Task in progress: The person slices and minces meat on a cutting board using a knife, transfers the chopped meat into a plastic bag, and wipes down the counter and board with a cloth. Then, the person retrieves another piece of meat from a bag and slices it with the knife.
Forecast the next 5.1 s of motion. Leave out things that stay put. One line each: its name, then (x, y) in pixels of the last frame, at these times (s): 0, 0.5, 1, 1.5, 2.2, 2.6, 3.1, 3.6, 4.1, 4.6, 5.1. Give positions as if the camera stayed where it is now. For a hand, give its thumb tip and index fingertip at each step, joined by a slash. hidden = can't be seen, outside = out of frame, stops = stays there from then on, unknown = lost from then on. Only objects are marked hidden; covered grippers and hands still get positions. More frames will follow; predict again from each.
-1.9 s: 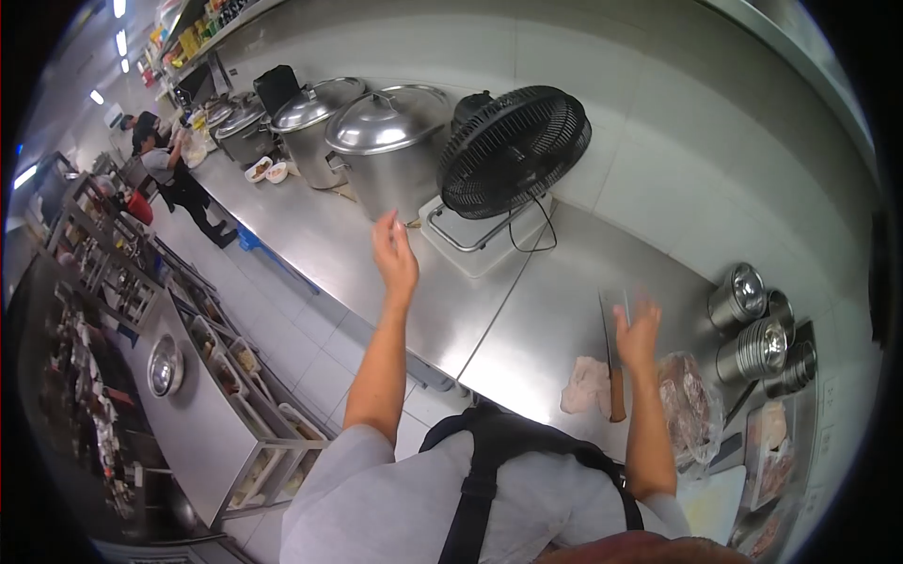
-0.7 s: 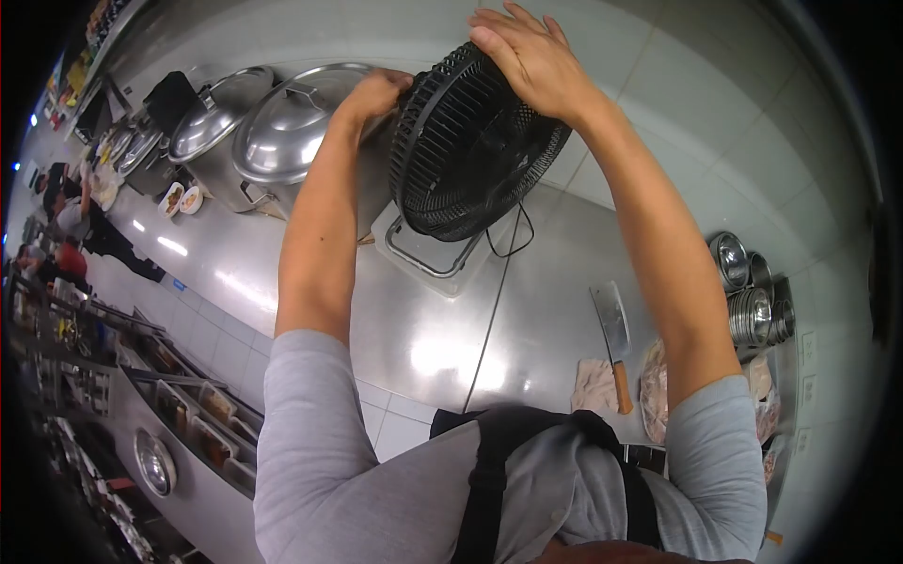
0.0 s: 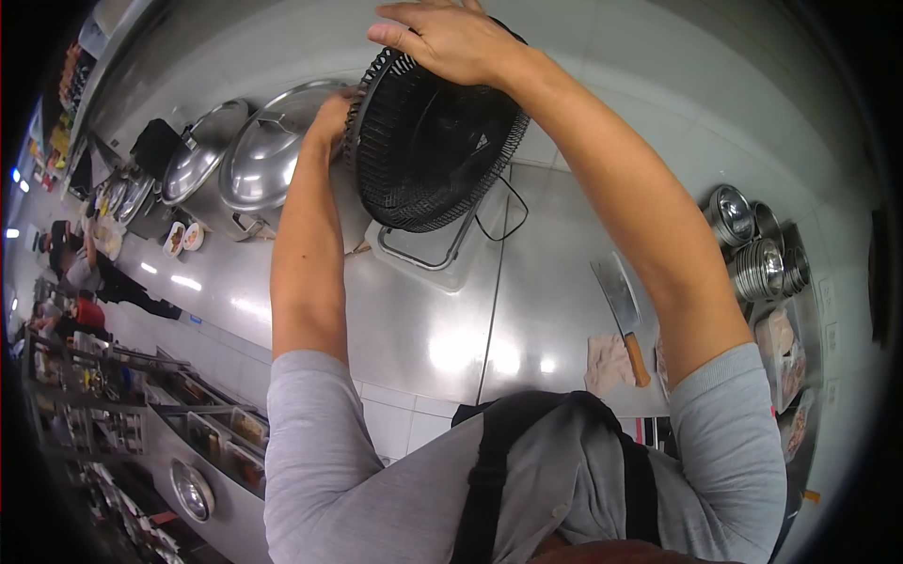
cleaver with wooden handle: (621, 312) (621, 312) (637, 313) (724, 388) (746, 503) (755, 515) (759, 524) (757, 521) (762, 526) (761, 534) (743, 545)
pale pink cloth: (608, 362) (608, 362) (614, 352) (616, 326) (734, 427) (727, 496) (744, 451) (722, 436) (749, 411) (758, 474) (738, 502)
left hand: (371, 99)/(371, 95) (270, 164)/(277, 156) (624, 378)/(618, 346) (628, 331)/(631, 323) (741, 431)/(748, 423) (732, 492)/(735, 494) (747, 460)/(748, 460) (724, 453)/(735, 448) (753, 428)/(759, 421) (762, 482)/(765, 480) (743, 499)/(746, 501)
right hand: (376, 33)/(390, 5) (657, 295)/(661, 284) (640, 346)/(651, 336) (722, 435)/(726, 416) (730, 519)/(726, 518) (732, 534)/(730, 531) (738, 541)/(737, 537) (737, 539)/(735, 534) (741, 541)/(738, 539) (737, 550)/(736, 547) (721, 560)/(722, 557)

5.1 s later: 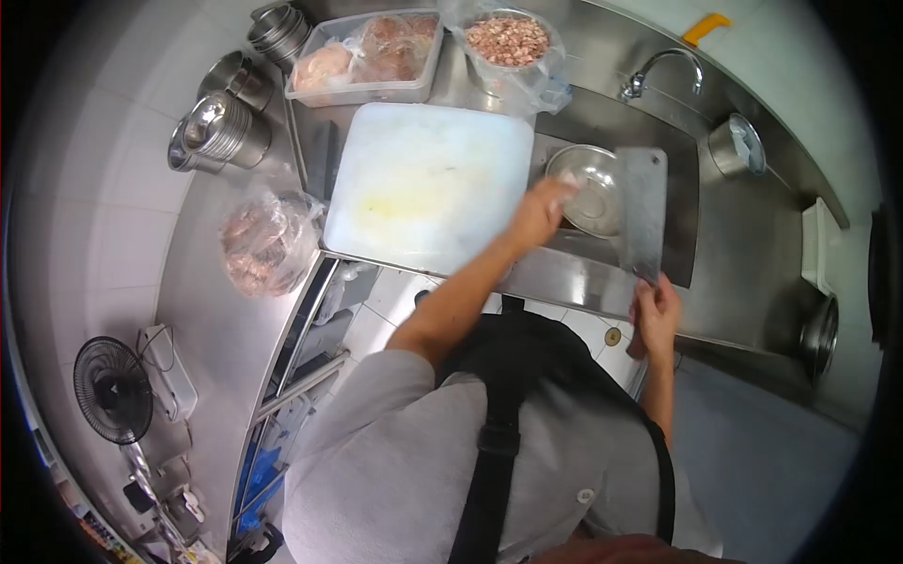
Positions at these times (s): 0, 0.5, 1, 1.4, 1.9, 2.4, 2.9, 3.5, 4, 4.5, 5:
cleaver with wooden handle: (643, 231) (546, 220) (548, 225) (491, 194) (447, 191) (445, 182) (443, 183) (442, 185) (445, 183) (453, 180) (481, 165)
pale pink cloth: (562, 189) (444, 148) (279, 190) (222, 336) stops
brown piece of meat: hidden hidden hidden hidden (244, 219) (245, 217) (258, 211) (252, 216) (248, 218) (231, 222) (400, 192)
left hand: (545, 188)/(559, 181) (431, 152)/(459, 128) (251, 217)/(261, 178) (199, 323)/(197, 323) (200, 260)/(205, 265) (244, 232)/(242, 223) (273, 234)/(272, 225) (236, 232)/(227, 225) (239, 237)/(234, 230) (219, 241)/(217, 228) (377, 188)/(376, 186)
right hand: (639, 282)/(635, 275) (588, 280)/(574, 241) (579, 266)/(569, 249) (514, 238)/(509, 208) (469, 232)/(464, 201) (465, 234)/(460, 203) (463, 234)/(459, 200) (464, 234)/(458, 200) (471, 232)/(466, 200) (479, 224)/(475, 194) (500, 195)/(509, 188)

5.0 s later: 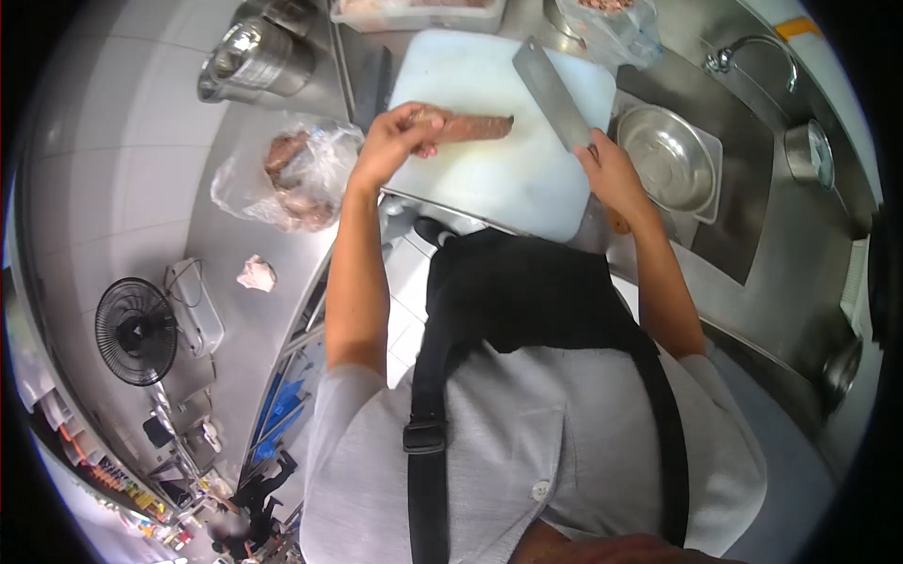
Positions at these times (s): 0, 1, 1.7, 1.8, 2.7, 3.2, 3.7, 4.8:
cleaver with wooden handle: (560, 110) (561, 116) (561, 113) (547, 109) (524, 137) (517, 134) (496, 110) (484, 103)
brown piece of meat: (463, 128) (489, 108) (474, 120) (475, 122) stops
left hand: (440, 121)/(437, 119) (499, 102)/(452, 79) (464, 134)/(484, 105) (469, 134)/(483, 110) (467, 127)/(466, 114) (468, 128)/(465, 115) (466, 127)/(467, 114) (461, 132)/(465, 122)
right hand: (579, 147)/(588, 141) (581, 156)/(587, 145) (584, 157)/(588, 148) (573, 155)/(577, 147) (558, 183)/(563, 174) (552, 180)/(553, 171) (535, 162)/(534, 151) (521, 153)/(521, 144)

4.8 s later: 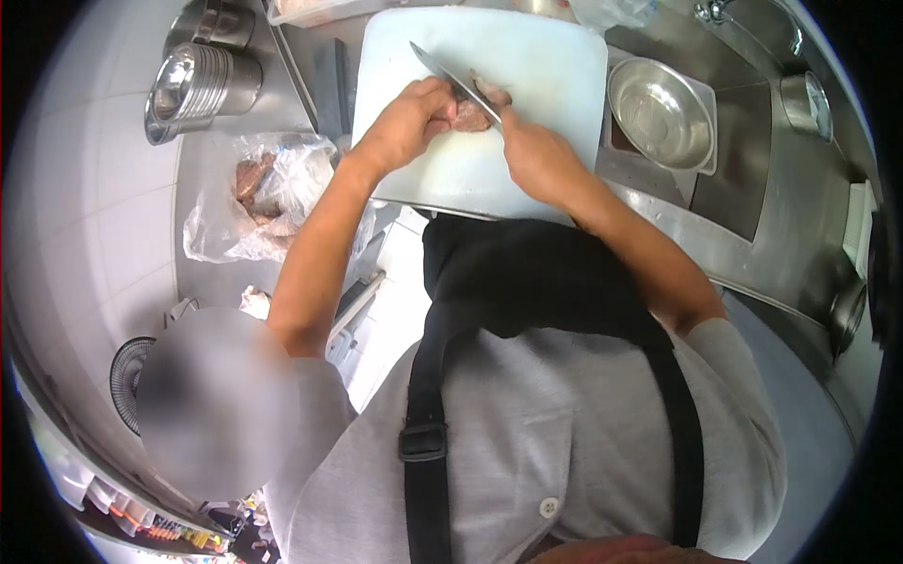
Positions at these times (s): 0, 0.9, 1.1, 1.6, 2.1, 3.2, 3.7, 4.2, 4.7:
cleaver with wooden handle: (464, 89) (484, 97) (487, 95) (496, 116) (463, 97) (481, 109) (481, 114) (481, 121) (508, 118)
left hand: (444, 126)/(447, 115) (434, 124)/(442, 115) (435, 125)/(440, 116) (434, 125)/(436, 117) (429, 121)/(432, 111) (440, 131)/(434, 111) (445, 136)/(455, 73) (444, 137)/(448, 81) (437, 136)/(441, 129)
right hand: (516, 142)/(513, 129) (513, 146)/(513, 112) (524, 139)/(529, 129) (542, 163)/(547, 153) (507, 135)/(512, 129) (522, 168)/(525, 157) (510, 158)/(520, 125) (525, 171)/(532, 136) (550, 175)/(564, 171)

